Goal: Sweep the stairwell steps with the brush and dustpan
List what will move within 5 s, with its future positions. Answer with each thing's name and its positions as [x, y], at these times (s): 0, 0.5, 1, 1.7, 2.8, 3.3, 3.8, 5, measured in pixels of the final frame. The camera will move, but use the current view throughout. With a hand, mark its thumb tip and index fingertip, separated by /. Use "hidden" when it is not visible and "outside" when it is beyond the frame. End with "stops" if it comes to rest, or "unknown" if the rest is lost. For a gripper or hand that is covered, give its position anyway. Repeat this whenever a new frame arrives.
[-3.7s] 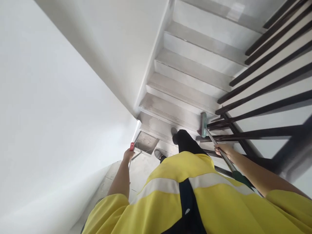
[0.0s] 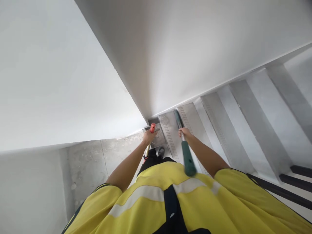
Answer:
green broom with metal shaft: hidden hidden [197, 148] [182, 134] [187, 132] [190, 135] hidden [188, 149]
red-handled floor scraper: [149, 141] [149, 142] [149, 142] [150, 146] [152, 146] [152, 145] [154, 145] [148, 152]
metal long-handled dustpan: [157, 136] [157, 136] [156, 136] [159, 138] [160, 137] [159, 139] [158, 141] [154, 142]
left hand: [157, 132]/[154, 134] [156, 133]/[154, 136] [158, 134]/[155, 136] [157, 137]/[155, 138] [158, 138]/[156, 139] [159, 139]/[157, 140] [159, 141]/[158, 141] [156, 142]/[154, 142]

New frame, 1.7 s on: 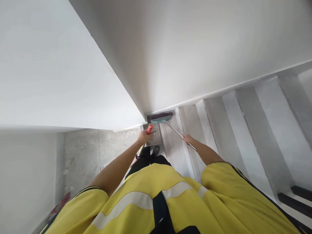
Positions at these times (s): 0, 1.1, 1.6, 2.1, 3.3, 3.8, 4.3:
green broom with metal shaft: [179, 135] [185, 134] [187, 137] hidden [183, 151] [198, 160] [220, 173]
red-handled floor scraper: [143, 142] [145, 142] [146, 142] [148, 142] [142, 148] [162, 142] [165, 139]
metal long-handled dustpan: [154, 135] [155, 134] [154, 136] [153, 139] [149, 139] [165, 136] [168, 136]
left hand: [153, 134]/[150, 135] [153, 136]/[151, 136] [154, 137]/[152, 137] [154, 138]/[153, 138] [151, 139]/[149, 139] [172, 132]/[169, 132] [175, 131]/[174, 130]
right hand: [184, 140]/[184, 135] [188, 139]/[188, 134] [192, 142]/[191, 137] unknown

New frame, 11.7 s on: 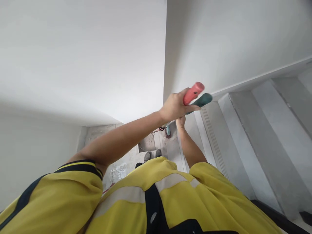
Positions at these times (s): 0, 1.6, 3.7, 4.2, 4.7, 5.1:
green broom with metal shaft: [186, 113] [196, 110] [171, 129] [173, 123] [184, 119] [198, 111]
red-handled floor scraper: [178, 109] [111, 153] [157, 131] [156, 122] [147, 121] [125, 136]
left hand: [198, 110]/[193, 98] [120, 142]/[117, 141] [171, 135]/[174, 124] [174, 132]/[173, 122] [166, 126]/[165, 117] [140, 129]/[138, 124]

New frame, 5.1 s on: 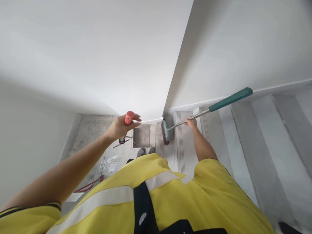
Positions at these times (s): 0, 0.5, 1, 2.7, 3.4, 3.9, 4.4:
green broom with metal shaft: [199, 115] [196, 111] [193, 112] [187, 116] [186, 107] [188, 124] [140, 145]
red-handled floor scraper: [125, 129] [114, 138] [112, 141] [112, 147] [109, 147] [116, 139] [71, 152]
left hand: [141, 124]/[140, 119] [127, 128]/[124, 125] [124, 131]/[122, 128] [124, 136]/[122, 134] [122, 136]/[120, 134] [131, 136]/[133, 127] [86, 167]/[98, 153]
right hand: [186, 121]/[186, 120] [183, 119]/[184, 118] [182, 120]/[182, 119] [180, 119]/[179, 119] [179, 116]/[179, 117] [178, 127]/[178, 128] [153, 140]/[154, 140]

